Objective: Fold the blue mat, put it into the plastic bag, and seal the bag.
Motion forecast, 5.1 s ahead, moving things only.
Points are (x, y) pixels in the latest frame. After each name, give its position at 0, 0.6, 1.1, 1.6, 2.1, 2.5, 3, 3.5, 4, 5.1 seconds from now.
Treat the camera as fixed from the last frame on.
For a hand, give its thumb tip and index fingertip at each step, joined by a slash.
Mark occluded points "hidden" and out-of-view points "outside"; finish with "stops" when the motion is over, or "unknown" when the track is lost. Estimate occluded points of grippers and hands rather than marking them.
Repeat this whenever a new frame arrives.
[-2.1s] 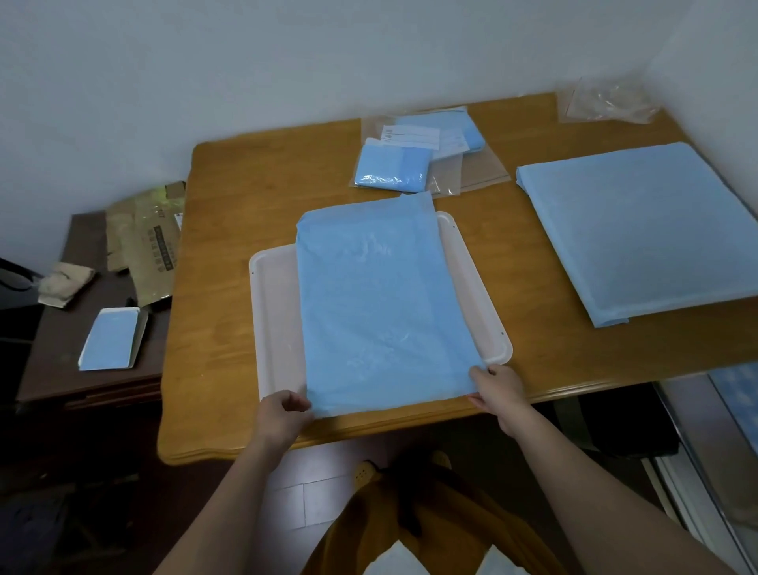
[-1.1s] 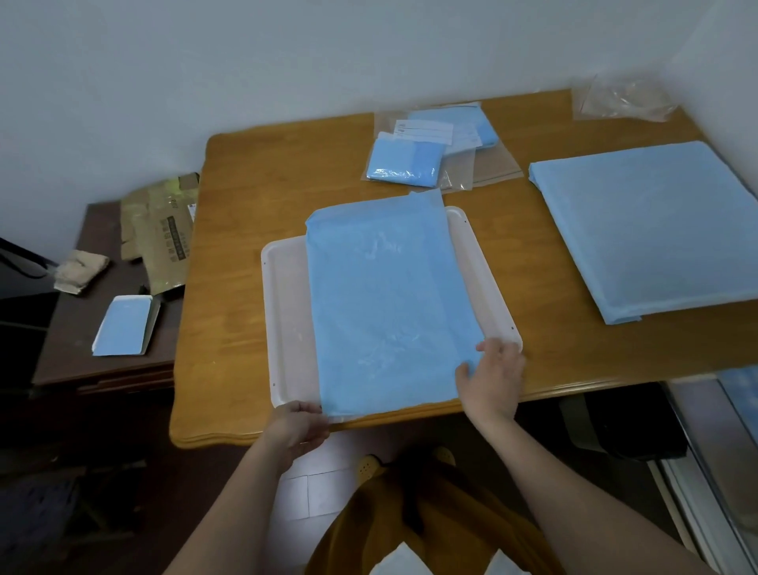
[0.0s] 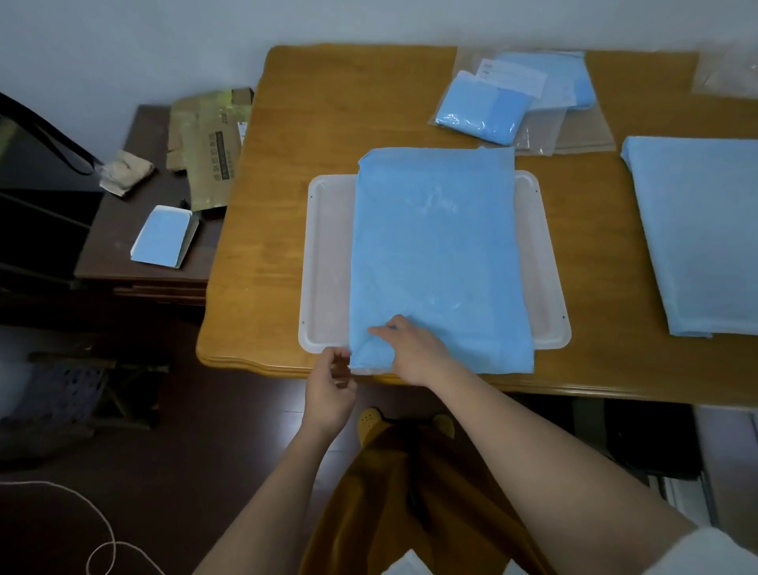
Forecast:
blue mat: (438, 258) (439, 259) (439, 261) (464, 205) (434, 287) (429, 291) (431, 281) (433, 262) (435, 256) (433, 253)
left hand: (350, 382)/(353, 360) (349, 365)/(343, 366) (371, 338)/(373, 345) (354, 199)/(366, 202) (347, 352)/(330, 356) (350, 316)/(323, 317) (360, 195)/(357, 184) (369, 181)/(371, 180) (362, 163)/(370, 168) (352, 159)/(365, 161)
right hand: (400, 352)/(371, 325) (408, 335)/(385, 316) (510, 343)/(528, 350) (558, 215)/(553, 202) (512, 363)/(521, 366) (506, 350)/(524, 355) (505, 203)/(509, 187) (489, 166)/(491, 163) (501, 171)/(497, 169) (499, 179)/(502, 183)

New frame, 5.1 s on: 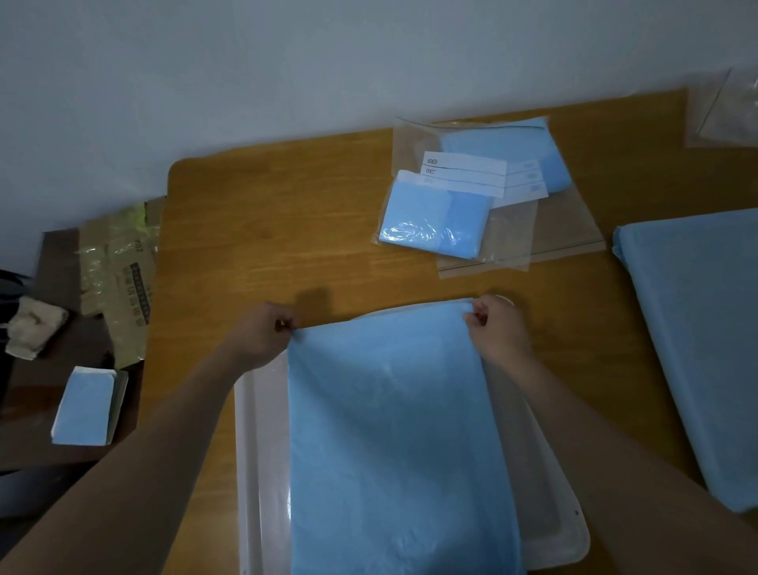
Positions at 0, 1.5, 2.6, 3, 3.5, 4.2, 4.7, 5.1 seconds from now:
blue mat: (397, 448) (394, 450) (393, 454) (396, 451) (397, 454) (393, 449) (398, 453) (395, 467)
left hand: (277, 328)/(294, 332) (316, 383)/(317, 375) (278, 318)/(279, 323) (309, 331)/(293, 339) (288, 347)/(282, 343) (278, 319)/(281, 311) (302, 349)/(284, 330) (335, 451)/(333, 436)
right hand: (468, 311)/(472, 320) (463, 305)/(466, 308) (421, 363)/(414, 366) (421, 363)/(413, 365) (421, 364)/(413, 367) (419, 365)/(413, 367) (423, 357)/(413, 343) (464, 419)/(455, 421)

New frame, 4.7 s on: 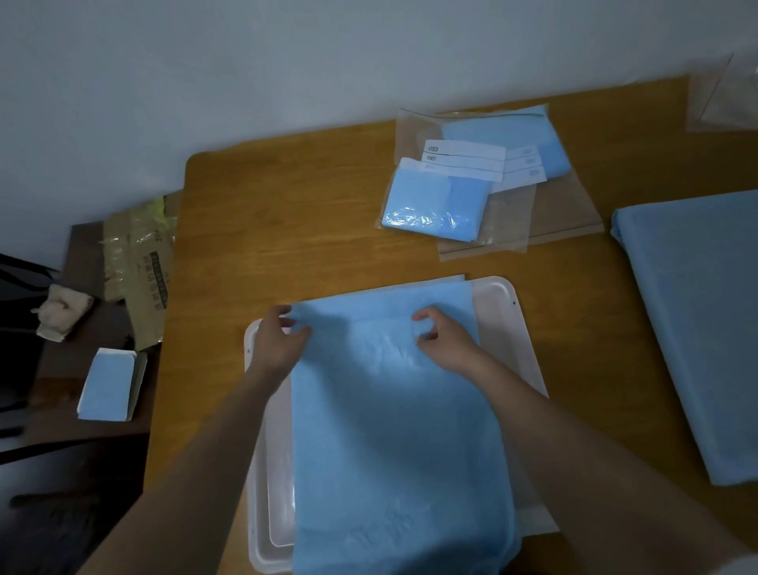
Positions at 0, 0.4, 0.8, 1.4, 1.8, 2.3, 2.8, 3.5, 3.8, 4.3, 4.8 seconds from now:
blue mat: (398, 427) (395, 440) (395, 440) (398, 448) (398, 476) (397, 427) (394, 379) (383, 371) (385, 371) (392, 366) (403, 370)
left hand: (307, 326)/(291, 309) (338, 422)/(336, 409) (306, 525)/(304, 515) outside outside (271, 510)/(291, 473) (283, 371)/(287, 376) (290, 373)/(291, 375) (301, 353)/(299, 363) (312, 364)/(288, 372) (322, 412)/(315, 414)
right hand: (423, 335)/(413, 323) (462, 395)/(453, 396) (500, 509)/(497, 503) (501, 566)/(509, 559) outside (509, 467)/(496, 468) (473, 348)/(458, 335) (447, 363)/(458, 315) (450, 365)/(455, 317) (468, 360)/(474, 316) (451, 432)/(437, 396)

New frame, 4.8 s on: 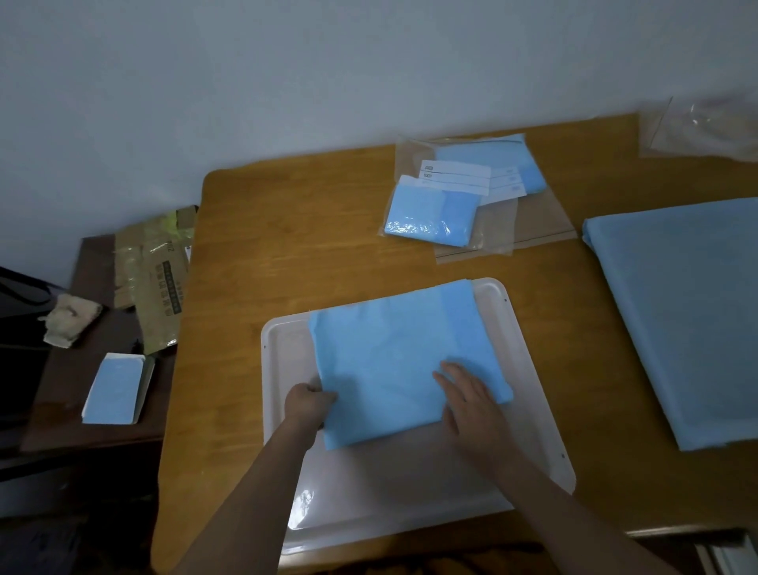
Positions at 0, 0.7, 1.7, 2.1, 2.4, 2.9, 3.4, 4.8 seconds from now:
blue mat: (406, 362) (419, 376) (409, 398) (421, 379) (424, 371) (423, 371) (416, 376) (418, 395)
left hand: (333, 398)/(327, 399) (362, 417)/(354, 423) (342, 373)/(342, 403) (381, 368)/(369, 368) (367, 361)/(364, 351) (353, 344)/(344, 343) (355, 349)/(349, 344) (381, 404)/(380, 418)
right hand: (452, 411)/(438, 380) (435, 452)/(419, 430) (467, 416)/(457, 423) (481, 379)/(469, 382) (483, 364)/(478, 375) (477, 365)/(488, 338) (469, 391)/(479, 398) (453, 411)/(455, 414)

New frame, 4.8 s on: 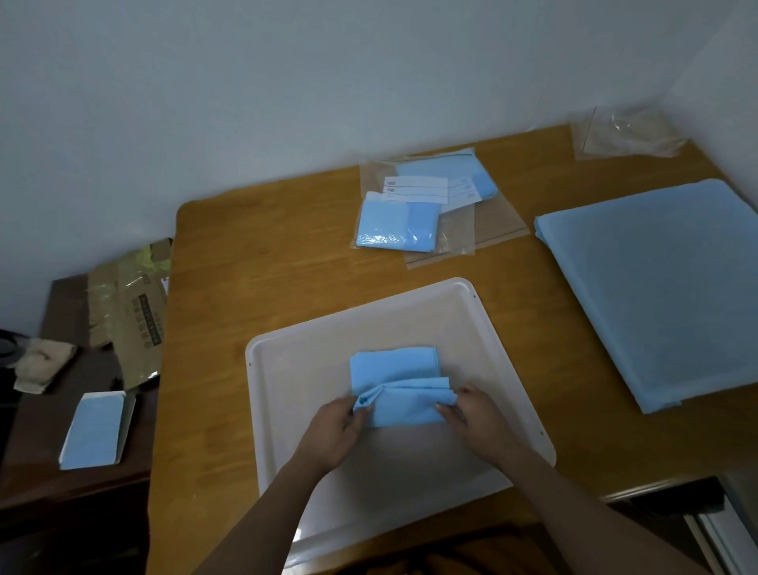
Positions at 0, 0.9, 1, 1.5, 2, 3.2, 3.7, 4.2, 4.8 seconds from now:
left hand: (367, 401)/(367, 415) (381, 399)/(375, 377) (383, 402)/(372, 376) (385, 404)/(369, 389) (394, 282)/(390, 260) (573, 399)/(563, 402) (684, 355)/(673, 360) (623, 259)/(615, 261) (630, 173)/(622, 152)
right hand: (435, 401)/(438, 405) (414, 385)/(413, 362) (412, 390)/(414, 359) (411, 394)/(411, 359) (470, 264)/(478, 245) (675, 454)/(661, 435) outside (732, 271)/(714, 265) (671, 166)/(660, 149)

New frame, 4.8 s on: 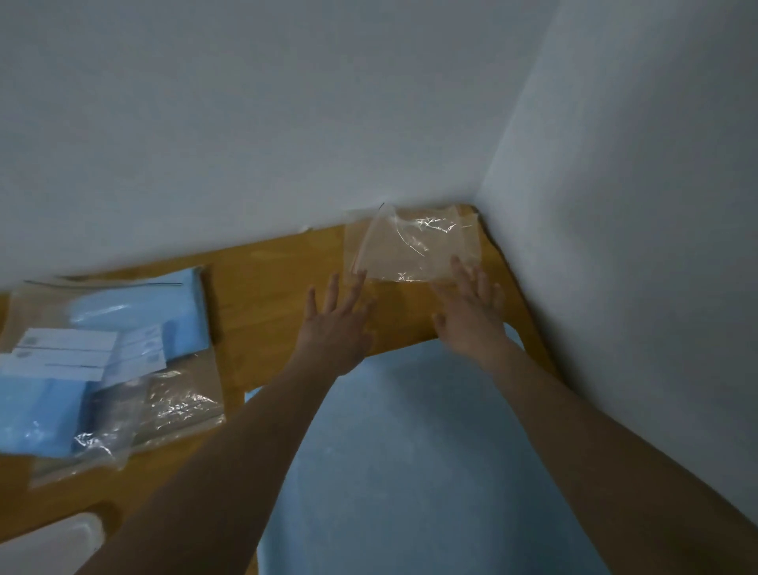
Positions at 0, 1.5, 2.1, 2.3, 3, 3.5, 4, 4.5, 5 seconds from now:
clear plastic bag: (415, 244) outside outside outside outside outside outside outside outside
left hand: (374, 329)/(374, 293) outside outside outside outside outside outside outside outside
right hand: (438, 313)/(430, 285) outside outside outside outside outside outside outside outside

